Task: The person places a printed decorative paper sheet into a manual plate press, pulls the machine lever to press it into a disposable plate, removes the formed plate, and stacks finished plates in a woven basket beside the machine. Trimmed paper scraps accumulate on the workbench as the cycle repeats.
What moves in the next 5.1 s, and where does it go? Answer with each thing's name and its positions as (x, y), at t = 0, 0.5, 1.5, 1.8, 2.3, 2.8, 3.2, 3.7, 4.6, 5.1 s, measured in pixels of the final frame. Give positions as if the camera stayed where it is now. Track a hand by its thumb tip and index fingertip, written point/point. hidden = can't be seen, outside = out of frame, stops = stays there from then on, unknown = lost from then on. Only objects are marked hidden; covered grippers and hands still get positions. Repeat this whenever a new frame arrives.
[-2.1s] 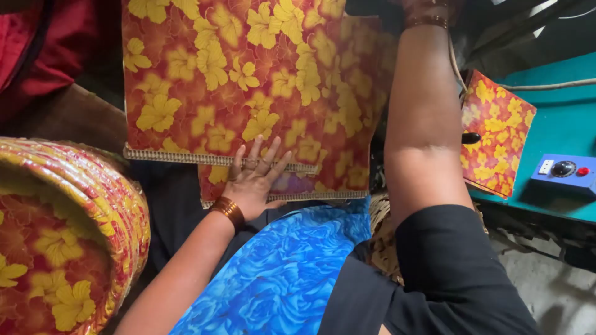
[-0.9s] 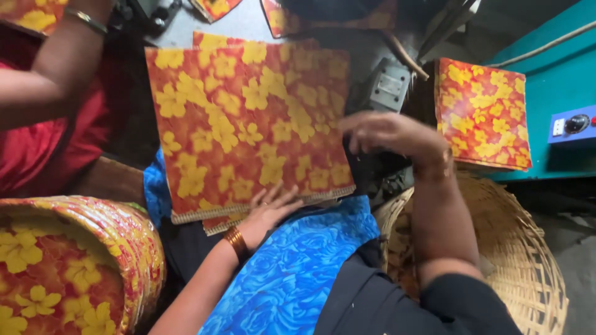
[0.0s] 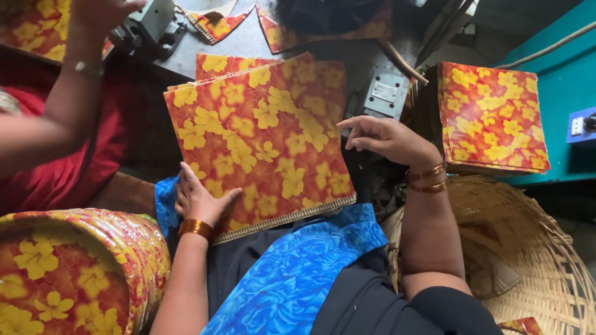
stack of floral paper sheets: (261, 149) (261, 146) (259, 144) (260, 142) (261, 142) (265, 144) (261, 146) (264, 147) (272, 141) (290, 132)
red and yellow floral paper sheet: (261, 149) (261, 146) (259, 144) (260, 142) (261, 142) (265, 144) (261, 146) (264, 147) (272, 141) (290, 132)
floral paper trim scrap: (321, 35) (321, 35) (321, 35) (321, 35) (321, 35) (321, 35) (321, 35) (321, 35) (321, 35) (341, 21)
black press lever: (345, 130) (345, 128) (345, 127) (345, 125) (364, 114) stops
thin wooden stick: (403, 61) (403, 61) (403, 61) (403, 61) (403, 61) (403, 61) (403, 61) (403, 61) (395, 47) (404, 37)
left hand: (240, 191)/(178, 162) (239, 191)/(181, 162) (239, 189)/(183, 162) (239, 190)/(180, 164) (240, 189)/(184, 166) (240, 191)/(185, 169) (239, 189)/(187, 169) (229, 188)/(189, 167) (227, 152)/(215, 139) outside/(325, 9)
right hand: (353, 143)/(339, 126) (355, 141)/(341, 123) (354, 139)/(341, 119) (352, 136)/(341, 116) (373, 112)/(371, 106) (341, 158)/(339, 152) (323, 172)/(317, 166) (298, 198)/(292, 191) (408, 59)/(407, 44) (413, 39)/(413, 32)

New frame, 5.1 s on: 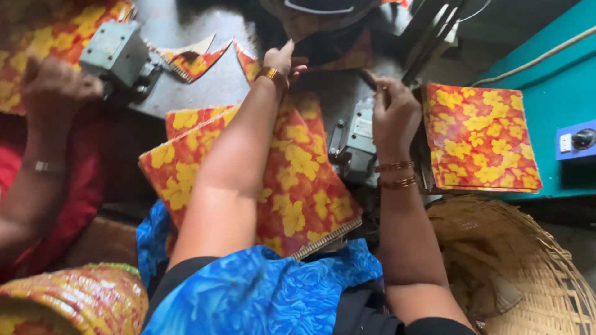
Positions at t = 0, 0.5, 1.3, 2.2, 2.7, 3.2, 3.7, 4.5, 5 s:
stack of floral paper sheets: (265, 177) (265, 177) (265, 177) (265, 177) (265, 177) (265, 177) (265, 177) (256, 185) (257, 184)
red and yellow floral paper sheet: (265, 177) (265, 177) (265, 177) (265, 177) (265, 177) (265, 177) (265, 177) (250, 186) (244, 193)
round floral paper plate: hidden hidden hidden (311, 11) (303, 49) (110, 230) (67, 331) outside outside
floral paper trim scrap: (312, 63) (317, 58) (191, 149) (245, 87) stops
thin wooden stick: (374, 80) (387, 84) (391, 96) (399, 90) (391, 94) hidden hidden (373, 100) (373, 100)
left hand: (292, 40)/(296, 51) (276, 59)/(277, 60) (75, 182)/(79, 201) (323, 57)/(327, 50) (297, 100)/(311, 87) outside outside (225, 246)/(181, 233) (198, 238)/(173, 238)
right hand: (381, 86)/(380, 80) (378, 90)/(380, 82) (373, 96)/(375, 92) (375, 90)/(377, 83) (365, 87)/(366, 80) (370, 115)/(362, 108) unknown

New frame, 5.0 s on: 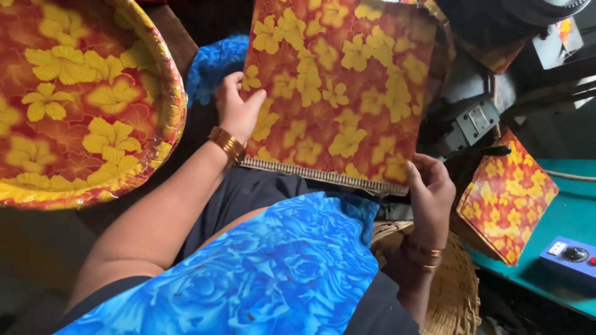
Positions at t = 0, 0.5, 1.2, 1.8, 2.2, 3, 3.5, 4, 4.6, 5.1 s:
stack of floral paper sheets: (340, 93) (350, 94) (331, 101) (318, 106) (321, 95) (322, 99) (323, 91) (350, 96) stops
red and yellow floral paper sheet: (335, 88) (336, 89) (355, 90) (458, 42) (493, 22) outside stops
red and yellow floral paper sheet: hidden hidden hidden (318, 106) (321, 96) (322, 99) (323, 91) (350, 96) stops
black press lever: (498, 151) (498, 151) (498, 151) (498, 151) (498, 151) (498, 151) (464, 107) (474, 110) (479, 109) (480, 109)
left hand: (262, 93)/(242, 74) (269, 100)/(255, 81) (268, 109)/(289, 104) (276, 112)/(282, 108) (269, 105)/(279, 105) (268, 98)/(280, 102) (268, 97)/(279, 101) (456, 12)/(446, 24) outside (443, 6)/(445, 2)
right hand: (409, 164)/(414, 157) (387, 157)/(385, 147) (436, 179)/(434, 155) (450, 95)/(466, 71) outside (489, 17)/(501, 8) (488, 116)/(470, 110) (470, 122)/(460, 114) (472, 127)/(466, 114) (473, 127)/(466, 114)

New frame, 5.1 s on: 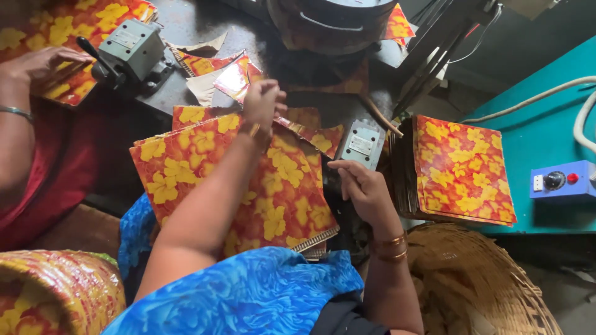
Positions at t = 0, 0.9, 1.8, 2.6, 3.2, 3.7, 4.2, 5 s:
stack of floral paper sheets: (251, 191) (237, 205) (235, 199) (230, 196) (233, 193) (226, 192) (225, 161) (234, 176)
red and yellow floral paper sheet: (251, 191) (237, 205) (235, 199) (230, 196) (233, 193) (226, 192) (225, 161) (234, 176)
floral paper trim scrap: (247, 88) (247, 88) (245, 98) (263, 70) (218, 50) (358, 90) (544, 273) hidden
floral paper trim scrap: (203, 65) (203, 65) (203, 65) (203, 65) (195, 48) (247, 67) hidden hidden
black press lever: (329, 166) (323, 193) (334, 189) stops
left hand: (275, 88)/(275, 83) (181, 244)/(148, 230) (181, 243)/(148, 232) (181, 244)/(145, 229) (184, 244)/(148, 229) (181, 241)/(148, 227) (183, 222)/(146, 215) (193, 211)/(151, 190)
right hand: (342, 172)/(332, 165) (337, 185)/(328, 178) (263, 134)/(265, 102) (273, 97)/(280, 88) (212, 59)/(220, 48) (380, 83)/(397, 92) outside (379, 134)/(394, 119)

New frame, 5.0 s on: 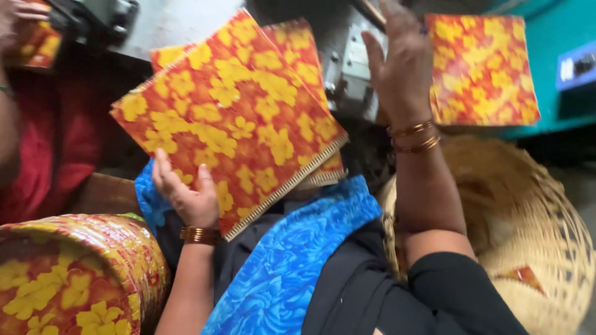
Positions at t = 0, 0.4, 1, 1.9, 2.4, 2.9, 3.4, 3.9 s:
stack of floral paper sheets: (233, 126) (240, 140) (240, 140) (240, 140) (240, 140) (222, 142) (240, 136) (231, 140)
red and yellow floral paper sheet: (233, 126) (240, 140) (240, 140) (240, 140) (240, 140) (222, 142) (240, 136) (231, 140)
floral paper trim scrap: hidden outside outside (189, 32) (229, 55) stops
thin wooden stick: (371, 13) (333, 7) (343, 5) (339, 7) (342, 7) (353, 17) stops
left hand: (201, 166)/(153, 152) (218, 37)/(215, 26) outside (74, 55)/(88, 56) (245, 83)/(254, 79) (205, 190)/(184, 176) (210, 183)/(183, 168) (206, 187)/(183, 172)
right hand: (368, 33)/(382, 9) (352, 2)/(353, 3) (363, 5)/outside (354, 19)/(355, 15) (360, 18)/(359, 15) (295, 39)/(305, 24) outside (234, 54)/(233, 54)

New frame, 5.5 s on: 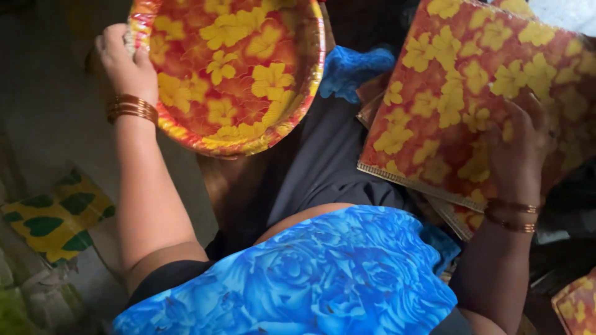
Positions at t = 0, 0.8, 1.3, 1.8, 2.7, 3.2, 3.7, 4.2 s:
stack of floral paper sheets: (480, 107) (480, 107) (470, 94) (446, 101) (432, 108) (429, 106) (427, 104) (434, 109)
red and yellow floral paper sheet: (480, 107) (480, 107) (470, 94) (451, 102) outside hidden hidden hidden
right hand: (493, 128)/(508, 113) (326, 114)/(331, 74) (540, 165)/(574, 162) (563, 186)/(570, 179) outside unknown

